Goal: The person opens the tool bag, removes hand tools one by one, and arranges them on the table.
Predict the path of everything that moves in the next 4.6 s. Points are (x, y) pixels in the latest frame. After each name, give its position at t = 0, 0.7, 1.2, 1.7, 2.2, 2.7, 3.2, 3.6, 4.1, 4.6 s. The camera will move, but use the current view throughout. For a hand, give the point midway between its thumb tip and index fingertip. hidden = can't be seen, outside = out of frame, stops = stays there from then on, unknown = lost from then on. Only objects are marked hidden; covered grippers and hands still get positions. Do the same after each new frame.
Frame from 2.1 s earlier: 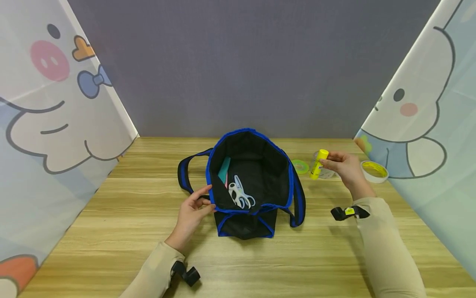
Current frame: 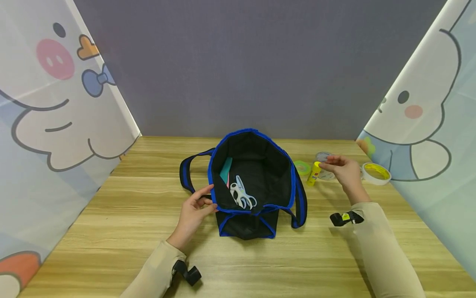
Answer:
right hand: (327, 162) (304, 151) (278, 145) (255, 146) (237, 157) (229, 170) (225, 175) stops

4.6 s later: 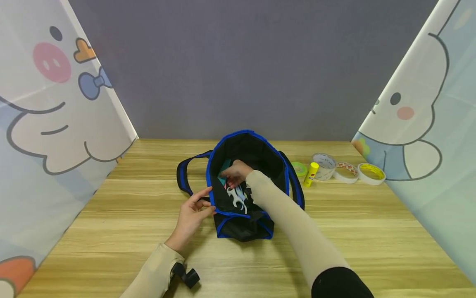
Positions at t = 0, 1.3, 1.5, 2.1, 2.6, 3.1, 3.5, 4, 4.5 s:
teal utility knife: (224, 172) (228, 173) (228, 173) (234, 165) (237, 164) (237, 167) (238, 170) (254, 161) (283, 156)
right hand: (221, 179) (224, 179) (226, 179) (232, 173) (232, 167) (235, 171) (237, 175) (254, 165) (285, 159)

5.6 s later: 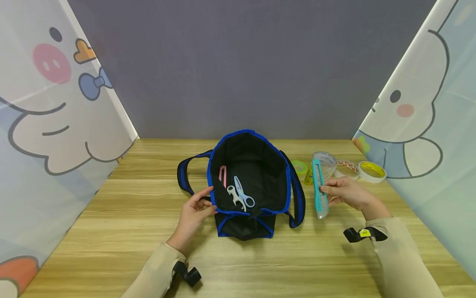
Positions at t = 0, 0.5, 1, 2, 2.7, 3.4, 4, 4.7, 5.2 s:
teal utility knife: (320, 189) (325, 205) (323, 202) stops
right hand: (324, 194) (329, 210) (328, 205) (327, 200) (332, 185) (305, 164) (267, 157) (238, 168) (228, 176)

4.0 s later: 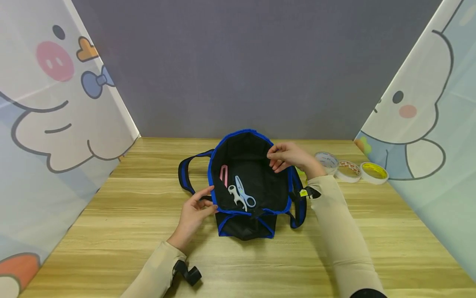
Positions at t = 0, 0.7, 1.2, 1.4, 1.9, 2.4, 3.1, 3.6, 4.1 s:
pink utility knife: (224, 175) (224, 175) (224, 175) (224, 175) (224, 175) (224, 174) (225, 172) (231, 166) (242, 164)
right hand: (269, 157) (239, 167) (229, 175) (226, 175) (223, 178) (222, 180) (224, 175) (232, 161) (242, 157)

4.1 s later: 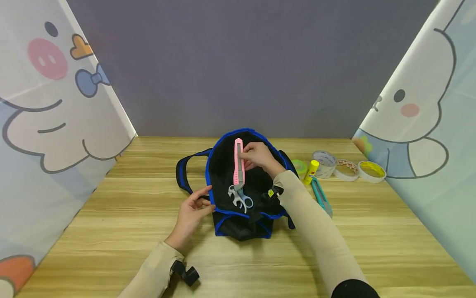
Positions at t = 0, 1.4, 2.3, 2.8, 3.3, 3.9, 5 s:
pink utility knife: (239, 164) (281, 167) (321, 182) (336, 190) (341, 198) (336, 202) (331, 200)
right hand: (239, 157) (282, 158) (325, 174) (339, 183) (344, 192) (339, 195) (334, 195)

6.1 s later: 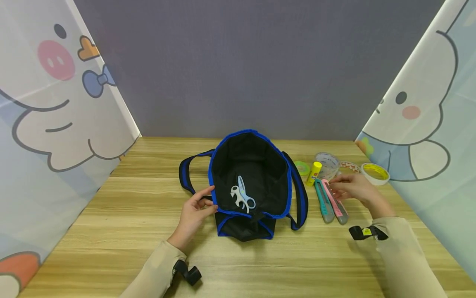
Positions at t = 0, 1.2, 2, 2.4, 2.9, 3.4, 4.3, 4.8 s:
large white scissors: (239, 198) (239, 198) (239, 198) (239, 198) (238, 197) (240, 199) (244, 196) (247, 184)
right hand: (334, 186) (271, 179) (247, 185) (240, 196) (242, 205) (245, 201) (248, 194) (257, 185)

